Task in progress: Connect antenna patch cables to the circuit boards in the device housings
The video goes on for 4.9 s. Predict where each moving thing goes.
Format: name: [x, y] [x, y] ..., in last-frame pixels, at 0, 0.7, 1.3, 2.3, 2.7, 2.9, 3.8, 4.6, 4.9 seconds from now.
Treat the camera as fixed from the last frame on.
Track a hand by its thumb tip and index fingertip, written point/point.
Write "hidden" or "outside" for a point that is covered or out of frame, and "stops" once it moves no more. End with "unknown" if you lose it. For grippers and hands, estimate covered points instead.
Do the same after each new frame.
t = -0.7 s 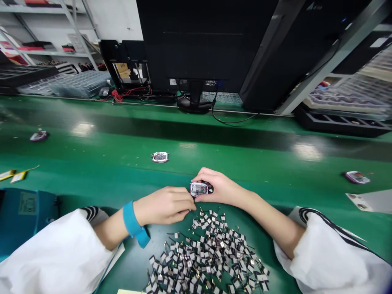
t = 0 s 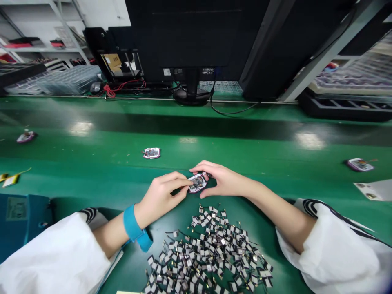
black pen-shaped pressing tool: [206, 176] hidden hidden hidden hidden hidden [218, 173] [220, 181] [220, 181]
right hand: [199, 196]/[190, 173] [194, 196]/[187, 181] [194, 195]/[188, 181] [194, 195]/[189, 181] [194, 196]/[189, 182] [194, 195]/[189, 181] [213, 178]/[204, 172] [210, 184]/[208, 181] [211, 184]/[209, 181]

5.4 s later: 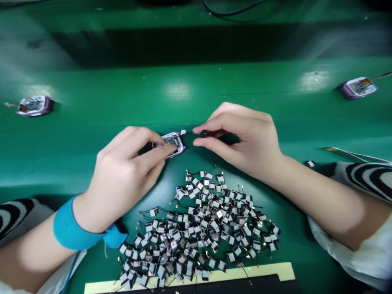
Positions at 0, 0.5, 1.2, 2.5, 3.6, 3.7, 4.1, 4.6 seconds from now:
purple device housing with circuit board: [171, 145] [171, 146] [172, 147] [172, 154] stops
black pen-shaped pressing tool: [212, 134] [206, 146] [208, 145] [206, 151] stops
left hand: [170, 155]/[177, 151] [169, 154]/[179, 156] [169, 154]/[176, 153] [168, 164]/[173, 160] [166, 166]/[171, 164] [166, 166]/[172, 165] [169, 166]/[174, 160] [168, 167]/[175, 161]
right hand: [198, 141]/[195, 136] [186, 158]/[186, 158] [189, 156]/[188, 152] [189, 162]/[186, 155] [189, 159]/[188, 154] [188, 159]/[189, 154] [189, 158]/[188, 153] [191, 157]/[189, 154]

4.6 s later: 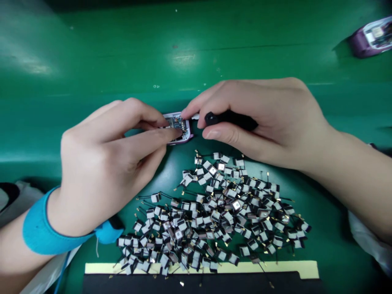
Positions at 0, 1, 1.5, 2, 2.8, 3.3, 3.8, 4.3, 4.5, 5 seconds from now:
purple device housing with circuit board: [176, 128] [164, 129] [163, 138] [154, 136] [161, 140] [140, 141] hidden hidden hidden hidden
black pen-shaped pressing tool: [230, 119] [191, 131] [194, 132] [185, 115] [218, 120] hidden hidden hidden hidden hidden
left hand: [171, 144]/[180, 137] [164, 139]/[164, 151] [160, 137]/[162, 149] [165, 144]/[176, 141] [166, 153]/[163, 57] [179, 158]/[176, 78] [182, 168]/[172, 72] [178, 154]/[170, 101] [177, 151]/[163, 104] [173, 150]/[144, 91]
right hand: [205, 129]/[200, 127] [183, 140]/[186, 141] [184, 131]/[198, 146] [169, 127]/[202, 130] [192, 131]/[194, 126] [181, 134]/[182, 135] [167, 134]/[176, 139] [180, 133]/[173, 135] [185, 121]/[176, 128] [163, 105]/[157, 113]

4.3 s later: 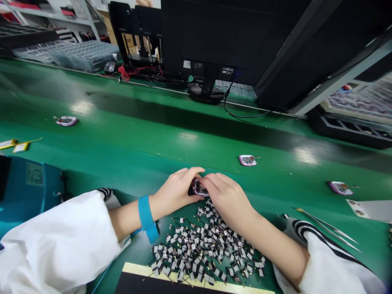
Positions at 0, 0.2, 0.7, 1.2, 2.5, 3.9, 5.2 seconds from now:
purple device housing with circuit board: [200, 187] [200, 186] [200, 181] [197, 183] [197, 183] [163, 136] [163, 136]
purple device housing with circuit board: [247, 161] [247, 161] [247, 161] [247, 161] [247, 161] [207, 167] [209, 175]
left hand: [202, 195]/[206, 174] [202, 194]/[203, 174] [205, 192]/[199, 168] [203, 195]/[199, 171] [201, 191]/[196, 147] [202, 214]/[204, 214] [198, 183]/[202, 180]
right hand: [208, 186]/[202, 186] [209, 182]/[204, 183] [204, 174]/[201, 176] [199, 179]/[201, 183] [198, 183]/[197, 183] [203, 177]/[205, 163] [199, 189]/[196, 171]

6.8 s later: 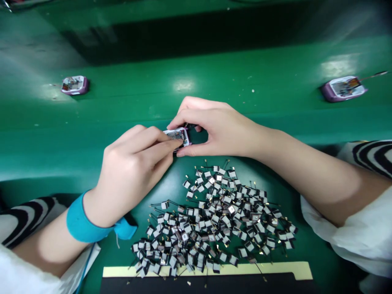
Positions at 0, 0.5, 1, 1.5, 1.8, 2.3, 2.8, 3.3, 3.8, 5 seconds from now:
purple device housing with circuit board: [177, 138] [176, 138] [175, 140] [172, 140] [172, 141] [171, 142] [173, 144] [167, 147] [175, 151] [176, 155]
black pen-shaped pressing tool: hidden hidden [216, 121] [190, 133] [187, 138] [186, 145] [186, 136] [215, 98] hidden hidden
left hand: [175, 152]/[183, 147] [176, 151]/[182, 146] [174, 151]/[181, 147] [172, 150]/[175, 154] [173, 150]/[170, 159] [171, 148]/[166, 162] [174, 150]/[174, 154] [177, 162]/[169, 124] [173, 161]/[172, 111] [175, 169]/[169, 129]
right hand: [179, 155]/[171, 132] [179, 155]/[171, 130] [199, 128]/[187, 112] [183, 139]/[183, 140] [180, 145]/[181, 145] [178, 147]/[185, 147] [172, 145]/[190, 145] [207, 101]/[205, 114] [180, 153]/[187, 150] [179, 146]/[176, 144]

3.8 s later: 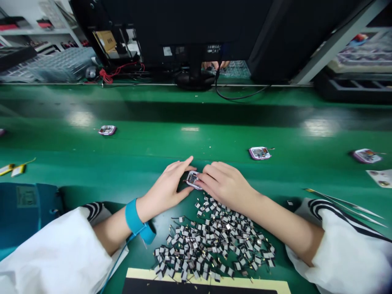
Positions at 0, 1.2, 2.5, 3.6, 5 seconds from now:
left hand: [192, 186]/[197, 158] [194, 192]/[195, 167] [198, 192]/[192, 168] [199, 199]/[191, 171] unknown

